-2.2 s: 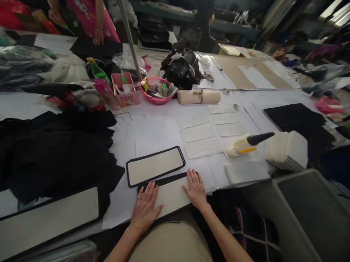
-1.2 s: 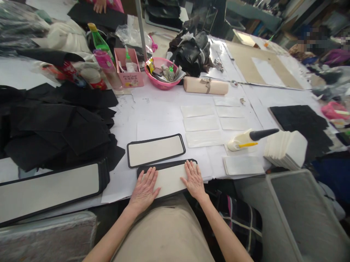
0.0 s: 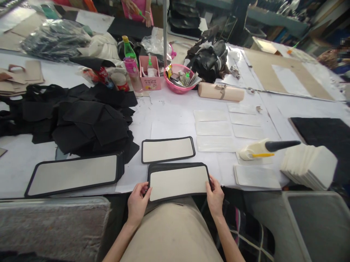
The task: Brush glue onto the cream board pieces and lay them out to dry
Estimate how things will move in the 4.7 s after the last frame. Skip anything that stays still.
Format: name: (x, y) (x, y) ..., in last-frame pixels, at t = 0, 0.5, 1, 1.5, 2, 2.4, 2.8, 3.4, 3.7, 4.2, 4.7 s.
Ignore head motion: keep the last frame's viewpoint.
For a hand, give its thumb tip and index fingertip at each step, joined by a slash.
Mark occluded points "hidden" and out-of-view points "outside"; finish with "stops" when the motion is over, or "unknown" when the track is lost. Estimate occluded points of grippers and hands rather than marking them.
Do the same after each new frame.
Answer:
cream board piece 1: (179, 182) (171, 154) (168, 150) stops
black rounded panel 1: (179, 182) (171, 154) (168, 150) stops
cream board piece 2: (211, 115) (211, 115) (211, 115) (211, 115) (211, 115) (213, 113) (229, 107) (217, 167) (212, 176) (184, 185) (177, 184)
left hand: (151, 188)/(149, 185) (144, 155)/(141, 156) (143, 150)/(141, 151) (177, 150)/(175, 139) unknown
right hand: (208, 182)/(209, 176) (199, 151)/(199, 147) (193, 149)/(193, 144) (202, 130)/(201, 132) (198, 118)/(197, 118) (201, 113)/(199, 114) (230, 107)/(230, 108) (247, 179)/(252, 183) (247, 191)/(252, 195) (219, 187)/(219, 191) (210, 186)/(209, 189)

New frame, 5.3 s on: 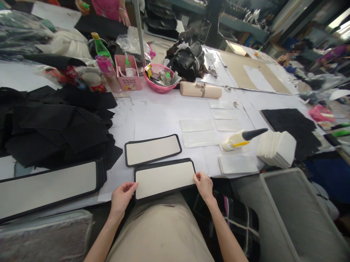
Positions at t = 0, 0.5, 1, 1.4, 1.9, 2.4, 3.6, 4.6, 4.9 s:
left hand: (139, 183)/(136, 185) (139, 183)/(136, 186) (139, 182)/(136, 186) (138, 184)/(136, 187) (138, 185)/(135, 187) (138, 185)/(136, 187) (139, 184)/(136, 187) (154, 183)/(152, 169) (155, 184)/(153, 169)
right hand: (197, 176)/(196, 178) (196, 176)/(196, 178) (196, 175)/(196, 178) (196, 176)/(196, 178) (196, 175)/(196, 178) (196, 176)/(195, 176) (196, 175)/(197, 177) (164, 177)/(167, 162) (182, 171)/(188, 158)

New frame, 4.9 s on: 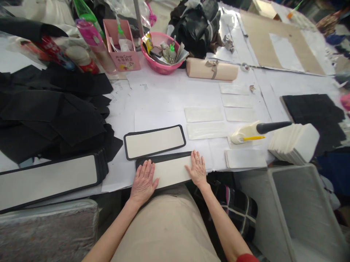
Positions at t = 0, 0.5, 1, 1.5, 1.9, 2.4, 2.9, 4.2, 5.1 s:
cream board piece 2: (170, 171) (170, 171) (170, 171) (168, 173) (166, 174) (155, 144) (155, 142) stops
black rounded panel 2: (170, 171) (170, 171) (170, 171) (168, 173) (166, 174) (155, 144) (155, 142) stops
cream board piece 3: (204, 114) (204, 114) (204, 114) (204, 114) (204, 114) (204, 114) (204, 114) (214, 106) (208, 175)
left hand: (157, 177)/(154, 163) (157, 177)/(154, 163) (158, 179)/(156, 165) (139, 184)/(136, 174) (138, 184)/(135, 179) (124, 150)/(121, 148) (138, 154)/(137, 150) (158, 169)/(159, 167) (159, 164)/(161, 165)
right hand: (186, 165)/(192, 152) (186, 164)/(193, 152) (166, 174)/(164, 162) (197, 169)/(200, 161) (196, 172)/(197, 165) (184, 141)/(184, 136) (190, 119)/(190, 121) (224, 104)/(224, 106) (259, 194)/(259, 190)

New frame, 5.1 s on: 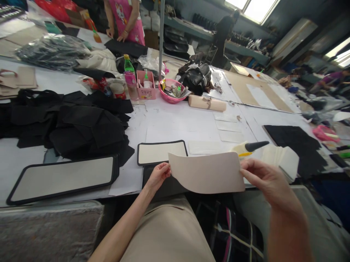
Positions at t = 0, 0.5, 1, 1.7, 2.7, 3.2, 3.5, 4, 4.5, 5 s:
cream board piece 3: (208, 173) (172, 183) (171, 182) (171, 180) stops
left hand: (169, 165)/(169, 168) (146, 188)/(143, 191) (147, 186)/(144, 189) (147, 185)/(144, 188) (147, 185)/(145, 188) (147, 185)/(145, 188) (147, 185)/(145, 188) (146, 185)/(144, 189) (147, 185)/(143, 189) (162, 183)/(163, 170)
right hand: (239, 169)/(240, 171) (202, 178)/(202, 181) (200, 177)/(199, 179) (199, 176)/(198, 177) (199, 176)/(198, 177) (198, 176)/(198, 178) (198, 176)/(198, 178) (198, 176)/(198, 177) (204, 173)/(202, 174) (164, 180)/(162, 168)

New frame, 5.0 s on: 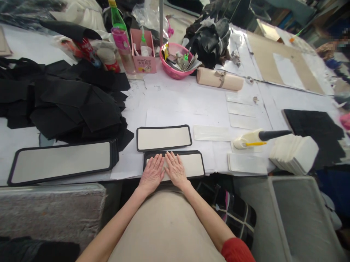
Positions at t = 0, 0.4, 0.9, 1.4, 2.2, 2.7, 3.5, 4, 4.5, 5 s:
cream board piece 3: (174, 166) (174, 166) (174, 166) (174, 166) (175, 168) (173, 158) (161, 135) (163, 163) (165, 168) (173, 166)
black rounded panel 3: (174, 166) (174, 166) (174, 166) (174, 166) (175, 167) (173, 158) (160, 136) (163, 163) (165, 168) (173, 166)
left hand: (164, 169)/(166, 157) (166, 172)/(165, 157) (166, 172)/(165, 157) (158, 173)/(154, 158) (147, 175)/(147, 169) (144, 161)/(141, 160) (138, 136)/(133, 136) (133, 163)/(128, 162) (137, 170)/(132, 169) (159, 156)/(159, 153)
right hand: (166, 166)/(164, 155) (189, 161)/(196, 149) (190, 161)/(196, 149) (164, 170)/(164, 157) (200, 170)/(203, 164) (202, 159)/(204, 156) (189, 137)/(188, 134) (198, 162)/(197, 159) (199, 168)/(198, 165) (198, 137)/(196, 139)

